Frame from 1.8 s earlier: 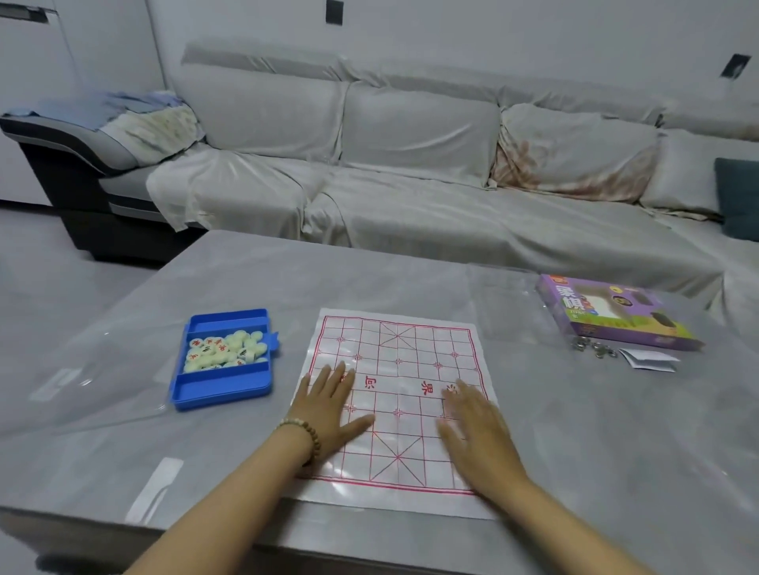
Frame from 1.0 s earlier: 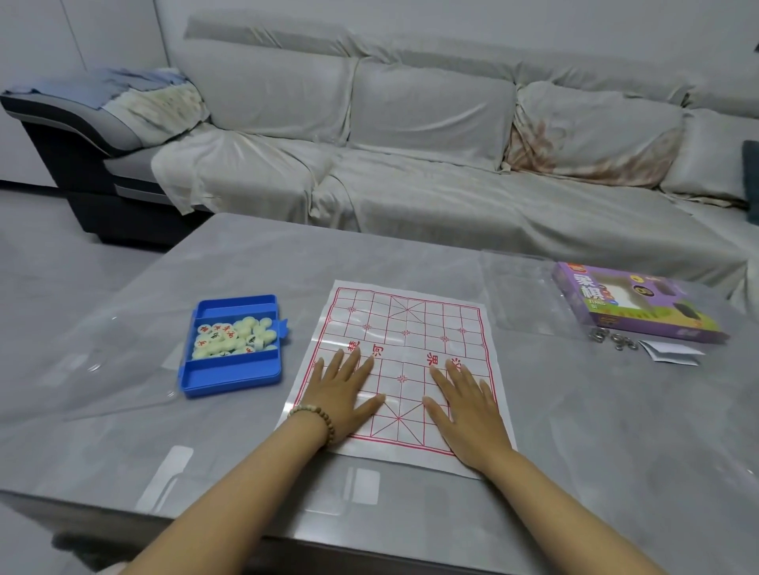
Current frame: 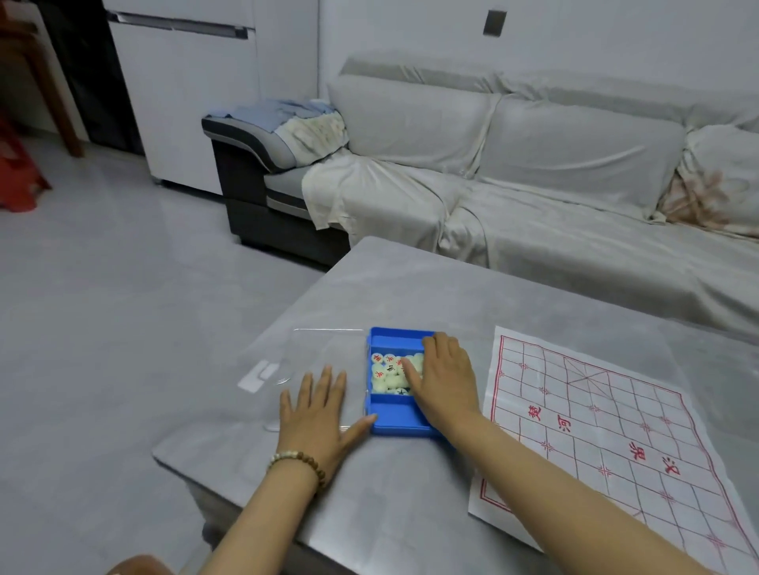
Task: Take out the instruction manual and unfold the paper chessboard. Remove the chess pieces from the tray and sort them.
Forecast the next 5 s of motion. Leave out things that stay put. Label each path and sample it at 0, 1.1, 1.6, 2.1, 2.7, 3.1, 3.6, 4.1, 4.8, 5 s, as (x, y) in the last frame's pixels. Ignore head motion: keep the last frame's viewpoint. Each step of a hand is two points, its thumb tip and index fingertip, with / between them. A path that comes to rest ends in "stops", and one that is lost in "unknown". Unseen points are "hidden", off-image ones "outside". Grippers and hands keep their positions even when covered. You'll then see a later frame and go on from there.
handful of round cream chess pieces: hidden hidden (412, 366) (414, 364) (398, 460) (401, 483) (399, 462) stops
left hand: (369, 418)/(342, 361) (371, 401)/(342, 353) (372, 400)/(341, 353) (379, 398)/(343, 354) (340, 390)/(323, 363) (350, 389)/(330, 362) (346, 393)/(326, 358) (350, 371)/(322, 341) stops
right hand: (406, 355)/(424, 351) (387, 358)/(407, 359) (391, 356)/(409, 365) (392, 350)/(405, 371) (365, 452)/(390, 466) (386, 499)/(375, 440) (397, 411)/(400, 379) (372, 339)/(388, 327) (376, 336)/(394, 344) (382, 337)/(401, 349)

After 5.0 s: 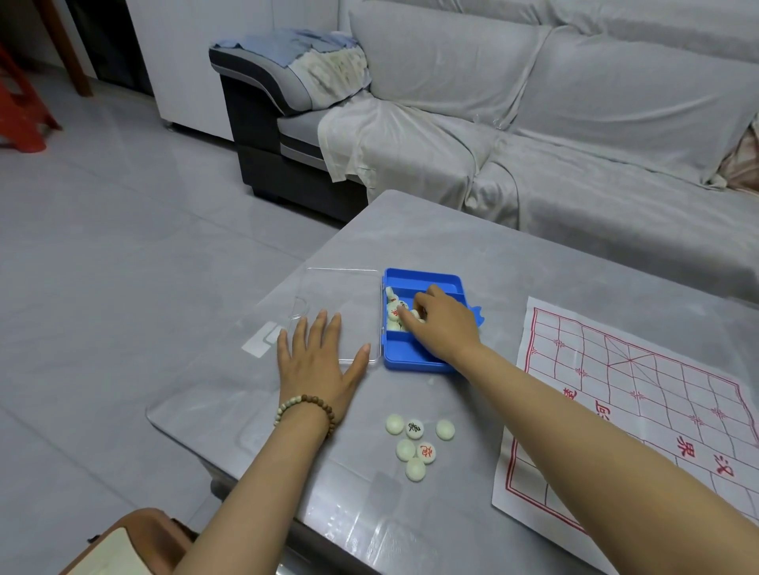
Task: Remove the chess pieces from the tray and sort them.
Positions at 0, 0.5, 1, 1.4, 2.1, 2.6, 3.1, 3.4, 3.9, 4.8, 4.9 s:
pair of round cream chess pieces: (416, 314) (422, 312) (431, 386) (433, 408) stops
round cream chess piece: hidden hidden (444, 354) (443, 357) (432, 361) (424, 363) (462, 407) stops
left hand: (363, 340)/(335, 307) (363, 341)/(335, 307) (356, 341)/(331, 310) (356, 347)/(331, 316) (360, 348)/(338, 315) (417, 364)/(410, 339) (407, 349)/(393, 321) (385, 341)/(369, 313) (387, 346)/(369, 315) (334, 337)/(330, 320) (323, 343)/(323, 327)
right hand: (400, 303)/(420, 318) (403, 301)/(419, 321) (404, 378)/(425, 395) (440, 348)/(438, 342) (438, 366)/(432, 351) (423, 365)/(424, 351) (453, 396)/(454, 395) (418, 314)/(433, 310) (404, 311)/(420, 317) (368, 343)/(393, 367) (346, 372)/(372, 387)

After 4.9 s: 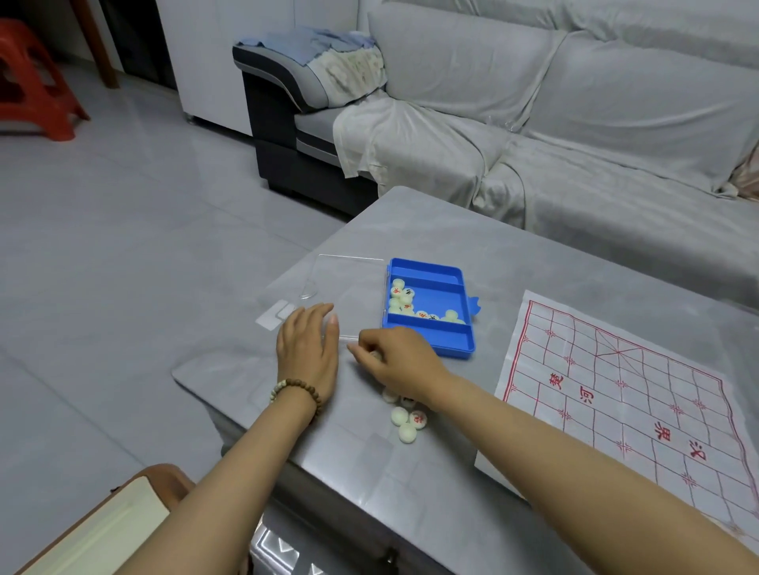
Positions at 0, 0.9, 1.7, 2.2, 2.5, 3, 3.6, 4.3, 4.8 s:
handful of round cream chess pieces: hidden hidden hidden hidden (403, 293) (422, 278) (443, 412) (439, 413) (437, 408)
left hand: (331, 317)/(330, 305) (332, 319)/(329, 306) (342, 323)/(331, 302) (344, 324)/(333, 302) (343, 323)/(332, 302) (344, 324)/(333, 304) (339, 325)/(331, 310) (344, 327)/(332, 304) (347, 327)/(333, 302)
right hand: (350, 345)/(373, 360) (373, 408)/(367, 357) (380, 286)/(399, 290) (387, 283)/(402, 301) (388, 282)/(407, 305) (402, 264)/(418, 291) (419, 415)/(451, 425) (434, 452)/(432, 387) (418, 302)/(428, 287)

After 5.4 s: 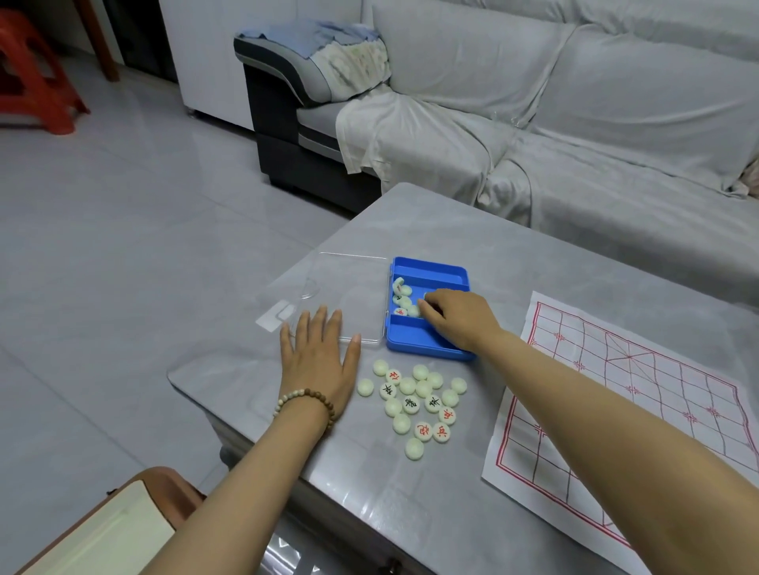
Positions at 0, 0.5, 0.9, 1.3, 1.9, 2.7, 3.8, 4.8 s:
handful of round cream chess pieces: (428, 302) (435, 300) (401, 351) (359, 414) stops
handful of round cream chess pieces: hidden hidden hidden hidden hidden (402, 294) (431, 283) (457, 451)
left hand: (353, 333)/(335, 303) (350, 330)/(335, 304) (299, 324)/(299, 304) (296, 335)/(289, 307) (314, 326)/(307, 298) (339, 332)/(329, 304) (339, 334)/(329, 307) (333, 335)/(320, 315)
right hand: (421, 298)/(442, 317) (423, 266)/(446, 303) (318, 401)/(348, 426) (349, 444)/(339, 388) (357, 421)/(346, 368) (391, 283)/(414, 293) (418, 271)/(437, 298) (449, 466)/(446, 404)

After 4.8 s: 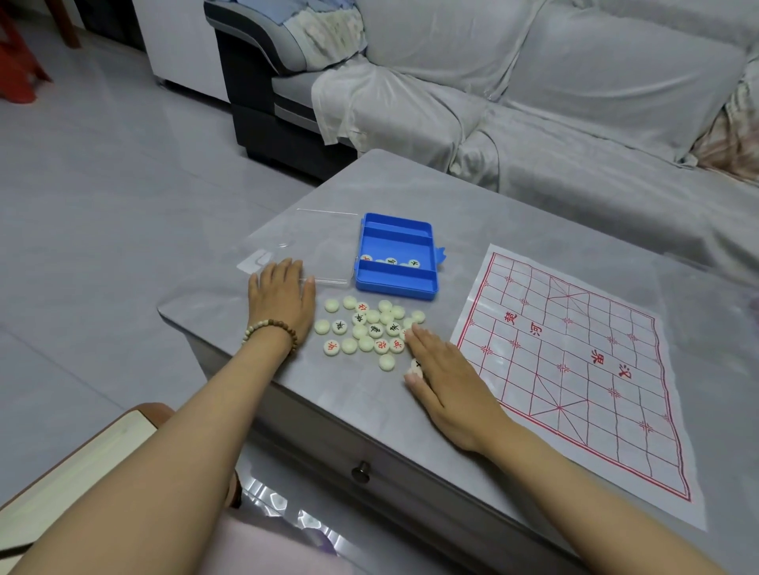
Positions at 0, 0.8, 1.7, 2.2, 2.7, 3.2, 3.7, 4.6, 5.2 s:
handful of round cream chess pieces: (415, 368) hidden (409, 350) stops
round cream chess piece: hidden hidden hidden hidden (367, 260) (367, 260) (367, 260) (420, 288) (432, 317)
left hand: (308, 276)/(296, 262) (308, 273)/(296, 254) (313, 269)/(296, 249) (313, 269)/(298, 249) (313, 272)/(303, 252) (329, 276)/(328, 255) (336, 266)/(335, 247) (339, 268)/(331, 247) (336, 268)/(325, 250)
right hand: (405, 373)/(405, 328) (363, 368)/(370, 315) (367, 251)/(383, 266) (376, 235)/(399, 258) (399, 300)/(418, 328) (415, 357)/(408, 318) (373, 255)/(378, 256) (415, 285)/(420, 283) (431, 309)/(426, 314)

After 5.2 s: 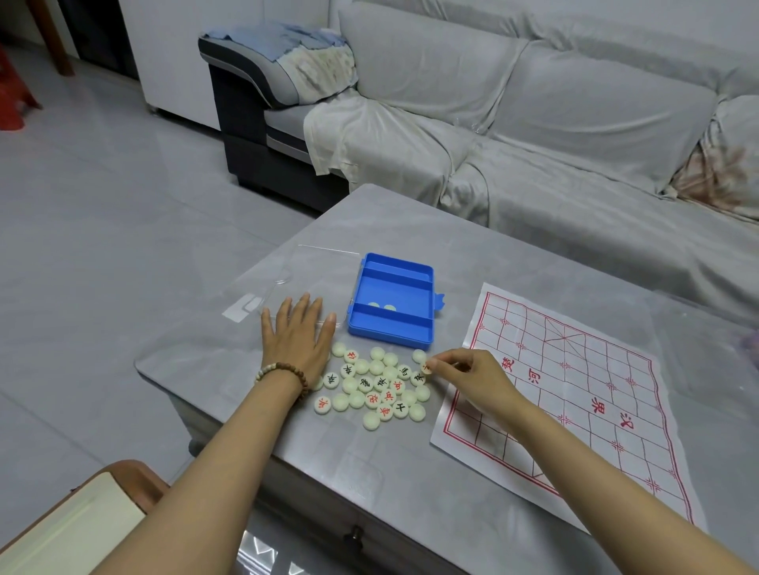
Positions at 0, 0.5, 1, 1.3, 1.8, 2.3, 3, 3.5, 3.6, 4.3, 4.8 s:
blue plastic tray with clear lid: (393, 299) (393, 299) (393, 299) (393, 299) (393, 299) (393, 299) (393, 299) (385, 297) (388, 297) (647, 355) outside
pair of round cream chess pieces: (382, 306) (382, 306) (378, 306) (377, 307) (381, 304) (397, 426) (399, 435) (399, 435) (399, 435) (399, 435) hidden
left hand: (328, 315)/(316, 294) (325, 312)/(319, 293) (327, 312)/(320, 293) (326, 311)/(320, 294) (324, 310)/(321, 294) (318, 309)/(314, 293) (314, 310)/(259, 289) (321, 253)/(358, 255) (352, 278)/(365, 284) (625, 380)/(594, 335) outside
right hand: (427, 359)/(422, 363) (418, 328)/(418, 320) (376, 307)/(370, 298) (373, 307)/(372, 302) (378, 306)/(383, 304) (393, 428)/(399, 416) (424, 318)/(459, 296) (454, 277)/(429, 307) (451, 277)/(425, 306) (720, 392)/(719, 369) outside

